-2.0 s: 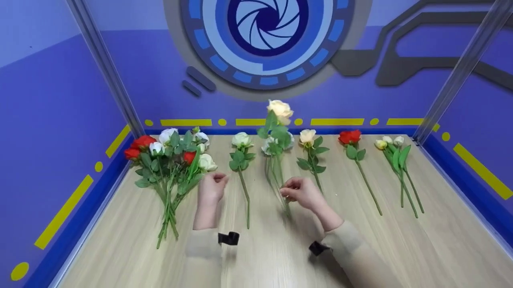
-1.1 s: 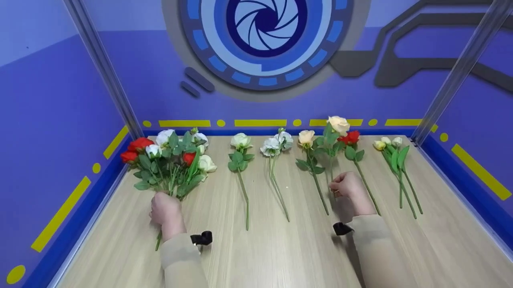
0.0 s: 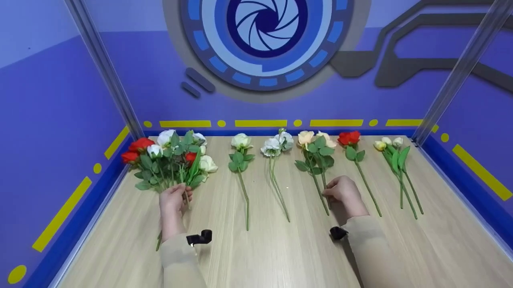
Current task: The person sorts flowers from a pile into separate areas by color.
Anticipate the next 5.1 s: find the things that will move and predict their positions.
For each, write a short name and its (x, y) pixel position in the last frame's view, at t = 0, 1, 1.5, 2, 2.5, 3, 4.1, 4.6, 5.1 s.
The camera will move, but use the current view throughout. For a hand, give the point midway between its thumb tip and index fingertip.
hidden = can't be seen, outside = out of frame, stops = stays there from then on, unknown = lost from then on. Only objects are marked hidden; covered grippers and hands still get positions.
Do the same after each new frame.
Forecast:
white flower spray with green bud: (182, 158) (185, 145) (202, 132) (241, 132) (264, 136) (279, 144) (277, 156) stops
left hand: (188, 187) (191, 178) (211, 171) (248, 174) (265, 179) (225, 176) (185, 195) (175, 199) (183, 203)
right hand: (327, 194) (327, 187) (307, 180) (265, 200) (270, 204) (292, 204) (293, 211) stops

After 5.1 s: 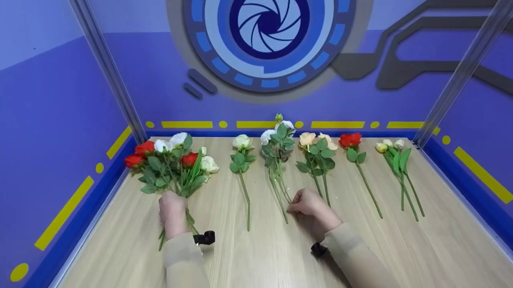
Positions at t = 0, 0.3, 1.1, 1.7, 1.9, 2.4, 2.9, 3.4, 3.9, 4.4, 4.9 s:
cream rose with bare stem: hidden hidden (184, 130) (243, 130) (253, 130) (269, 136) (308, 141) (319, 153) (322, 160) stops
left hand: (184, 204) (184, 198) (199, 178) (257, 180) (267, 183) (275, 185) (220, 177) (173, 196) (183, 206) (182, 204) (179, 196)
right hand: (294, 210) (294, 208) (293, 198) (269, 200) (267, 203) (278, 204) (313, 195) (329, 200) (328, 204) stops

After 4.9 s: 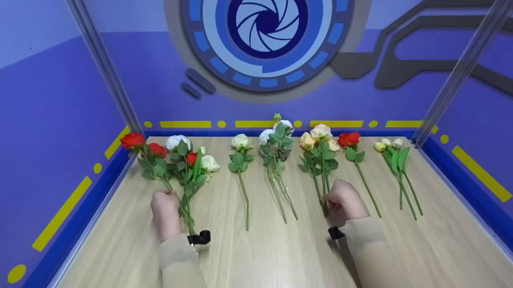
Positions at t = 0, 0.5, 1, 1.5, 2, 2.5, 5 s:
red rose: (163, 181) (163, 163) (201, 151) (256, 160) (267, 164) (296, 156) (369, 170)
white rosebud: (183, 171) (183, 171) (183, 171) (183, 171) (183, 171) (183, 171) (188, 149)
left hand: (177, 196) (178, 181) (217, 169) (266, 178) (263, 177) (199, 183) (197, 180)
right hand: (328, 205) (324, 197) (299, 192) (269, 199) (277, 200) (304, 186) (378, 190)

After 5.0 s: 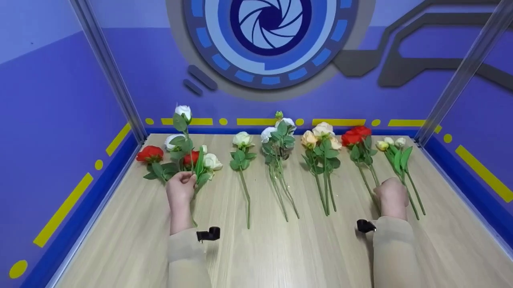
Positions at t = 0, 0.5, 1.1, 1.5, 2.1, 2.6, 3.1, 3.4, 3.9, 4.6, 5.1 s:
white rosebud: (189, 146) (203, 140) (245, 145) (260, 147) (289, 152) (297, 174) (292, 180) stops
open white rose: (183, 173) (183, 173) (183, 173) (183, 173) (183, 173) (183, 173) (183, 173) (183, 173) (184, 177) (186, 169) (195, 156)
left hand: (198, 178) (219, 174) (257, 179) (272, 184) (248, 176) (203, 177) (194, 191) (193, 197) (193, 199) (194, 191) (204, 179)
right hand: (380, 189) (345, 170) (275, 194) (271, 197) (292, 198) (307, 213) (304, 215) (299, 211) (298, 210) (298, 208) (296, 202)

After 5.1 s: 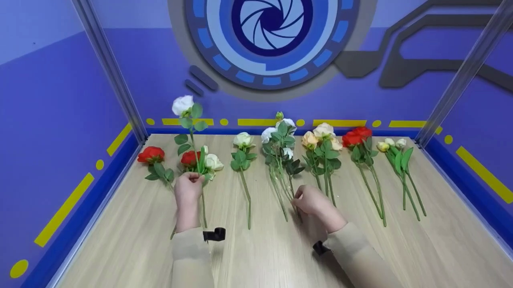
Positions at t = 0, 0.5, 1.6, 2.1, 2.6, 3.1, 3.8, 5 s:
open white rose: (196, 157) (225, 144) (289, 148) (285, 161) stops
red rose: (171, 186) (171, 186) (171, 186) (171, 186) (171, 186) (172, 186) (176, 170) (262, 160)
left hand: (205, 179) (239, 174) (225, 172) (196, 180) (184, 191) (185, 203) (191, 191) (270, 184)
right hand: (297, 203) (277, 203) (290, 189) (293, 198) (294, 201) (293, 200) (294, 195) (270, 202)

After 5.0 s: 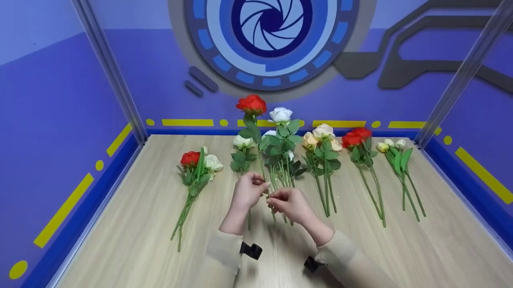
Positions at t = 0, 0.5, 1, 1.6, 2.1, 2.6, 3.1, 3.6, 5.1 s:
red rose: (261, 160) (274, 154) (323, 144) (370, 160) (371, 168) stops
red rose: (188, 196) (188, 196) (188, 196) (188, 196) (188, 192) (187, 184) (182, 174) (192, 163) (264, 168)
left hand: (270, 184) (252, 178) (204, 181) (187, 207) (186, 203) (189, 200) (184, 189) (197, 175) (271, 182)
right hand: (270, 202) (282, 195) (325, 180) (374, 187) (380, 197) (379, 200) (378, 199) (366, 186) (279, 200)

